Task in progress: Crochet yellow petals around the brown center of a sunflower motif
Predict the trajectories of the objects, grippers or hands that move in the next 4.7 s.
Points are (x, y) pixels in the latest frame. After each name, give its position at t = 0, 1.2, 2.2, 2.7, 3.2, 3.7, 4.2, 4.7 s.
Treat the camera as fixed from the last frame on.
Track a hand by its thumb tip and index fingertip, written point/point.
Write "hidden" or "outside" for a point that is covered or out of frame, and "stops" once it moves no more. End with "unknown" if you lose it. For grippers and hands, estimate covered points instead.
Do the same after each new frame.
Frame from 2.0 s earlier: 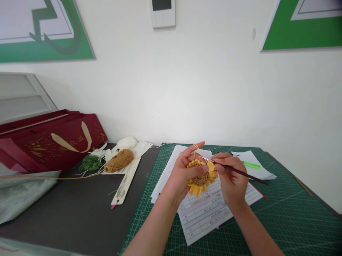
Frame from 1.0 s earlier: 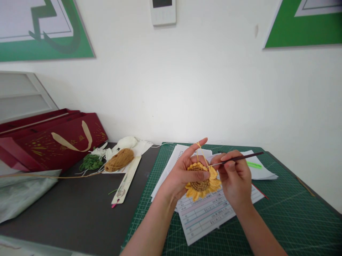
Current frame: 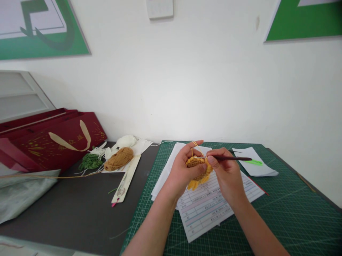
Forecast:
dark-handled crochet hook: (228, 158) (235, 175) (238, 153) (229, 177) (222, 182) (226, 152) (229, 157) (226, 156)
left hand: (212, 167)/(204, 142) (211, 166)/(208, 147) (202, 156)/(205, 153) (203, 157)/(205, 151) (207, 158)/(202, 144) (203, 157)/(205, 151) (201, 154)/(203, 149) (202, 153)/(201, 145)
right hand: (208, 155)/(209, 156) (213, 159)/(216, 159) (219, 157)/(218, 157) (208, 165)/(207, 168) (208, 161)/(205, 164) (219, 151)/(217, 159) (213, 156)/(213, 154) (212, 155)/(207, 147)

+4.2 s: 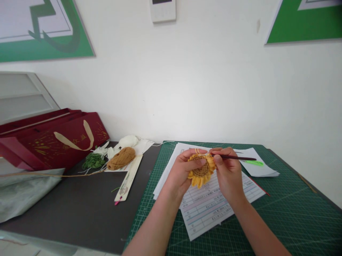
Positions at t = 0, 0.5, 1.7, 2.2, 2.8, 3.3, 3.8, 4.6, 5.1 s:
crocheted sunflower motif: (201, 169) (202, 170) (202, 171) (200, 173) (200, 170) (202, 169) (204, 170) (204, 172) (206, 174)
dark-handled crochet hook: (231, 157) (227, 156) (233, 159) (236, 154) (226, 154) (230, 155) (233, 154) (234, 150) (234, 151)
left hand: (202, 154)/(205, 149) (204, 153)/(203, 145) (213, 162)/(206, 146) (209, 165)/(209, 151) (208, 158)/(209, 153) (210, 159)/(208, 148) (207, 157)/(209, 151) (210, 162)/(209, 156) (214, 166)/(213, 154)
right hand: (215, 155)/(215, 154) (213, 155)/(209, 148) (217, 157)/(220, 159) (227, 154)/(227, 158) (214, 152)/(214, 158) (214, 153)/(213, 154) (218, 153)/(218, 154) (223, 151)/(222, 153) (221, 152)/(220, 153)

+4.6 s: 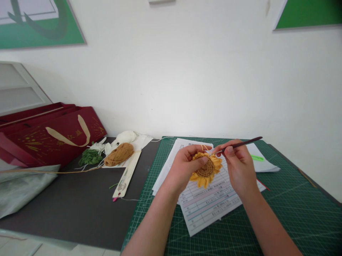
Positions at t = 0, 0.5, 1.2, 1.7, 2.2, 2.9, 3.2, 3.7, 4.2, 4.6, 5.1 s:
dark-handled crochet hook: (237, 145) (237, 146) (242, 145) (247, 164) (243, 176) (253, 157) (252, 160) (248, 179) (254, 163) stops
left hand: (211, 158)/(210, 151) (216, 162)/(215, 150) (209, 155)/(211, 150) (209, 154)/(211, 148) (209, 153)/(211, 147) (208, 152)/(210, 147) (207, 152)/(210, 147) (213, 156)/(212, 147) (208, 153)/(209, 148) stops
right hand: (225, 146)/(224, 148) (223, 147)/(222, 148) (228, 149)/(225, 151) (220, 160)/(219, 160) (216, 162)/(214, 162) (227, 155)/(228, 154) (225, 156)/(224, 157) (220, 163)/(217, 163) (227, 158)/(226, 156) (229, 155)/(230, 155) (227, 157)/(226, 157)

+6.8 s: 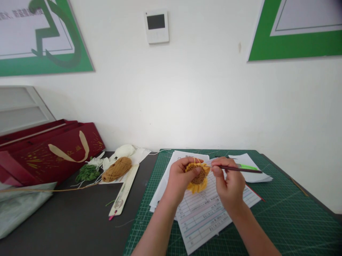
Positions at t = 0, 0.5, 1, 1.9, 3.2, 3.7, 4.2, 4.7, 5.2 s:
crocheted sunflower motif: (197, 176) (196, 178) (196, 179) (195, 182) (196, 178) (192, 177) (193, 179) (194, 185) (196, 180)
dark-handled crochet hook: (235, 169) (230, 167) (226, 160) (217, 160) (216, 166) (221, 170) (219, 168) (224, 162) (217, 162)
right hand: (215, 166)/(213, 167) (213, 164)/(213, 167) (214, 158)/(210, 161) (205, 163)/(201, 156) (206, 162)/(202, 155) (208, 165)/(205, 157) (209, 165)/(210, 169) (220, 161)/(219, 167) (209, 160)/(209, 169)

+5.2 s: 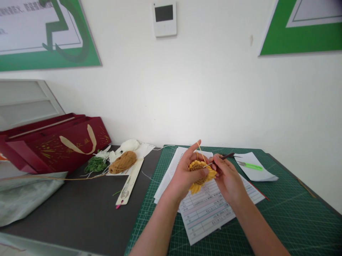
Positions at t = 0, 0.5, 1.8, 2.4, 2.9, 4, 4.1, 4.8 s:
crocheted sunflower motif: (201, 175) (205, 173) (234, 130) (231, 131) (230, 135) (196, 118) (195, 118) (198, 122)
dark-handled crochet hook: (222, 158) (235, 150) (230, 77) (225, 72) (228, 73) (168, 59) (167, 58) (177, 56)
left hand: (212, 172)/(203, 141) (211, 154)/(208, 141) (233, 107)/(205, 88) (227, 102)/(195, 86) (229, 105)/(196, 90) (180, 90)/(149, 84) (180, 90)/(148, 84) (185, 91)/(154, 77)
right hand: (214, 155)/(214, 164) (214, 149)/(212, 142) (225, 106)/(227, 113) (232, 101)/(226, 109) (242, 95)/(230, 114) (205, 133)/(205, 138) (204, 131)/(204, 140) (212, 120)/(215, 129)

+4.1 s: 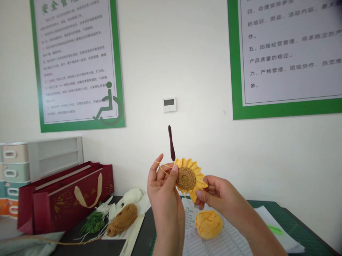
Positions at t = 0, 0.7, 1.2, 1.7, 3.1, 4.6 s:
crocheted sunflower motif: (189, 178) (190, 181) (194, 185) (197, 188) (215, 220) (263, 192)
dark-handled crochet hook: (172, 145) (177, 144) (188, 145) (198, 149) (213, 167) (238, 163)
left hand: (178, 163)/(162, 156) (181, 164)/(165, 153) (187, 166)/(173, 152) (194, 168)/(181, 153) (209, 190)/(204, 167) (205, 183)/(204, 165)
right hand: (193, 189)/(198, 194) (198, 180)/(204, 185) (205, 172)/(203, 175) (205, 173)/(202, 169) (205, 175)/(207, 179) (235, 161)/(239, 168)

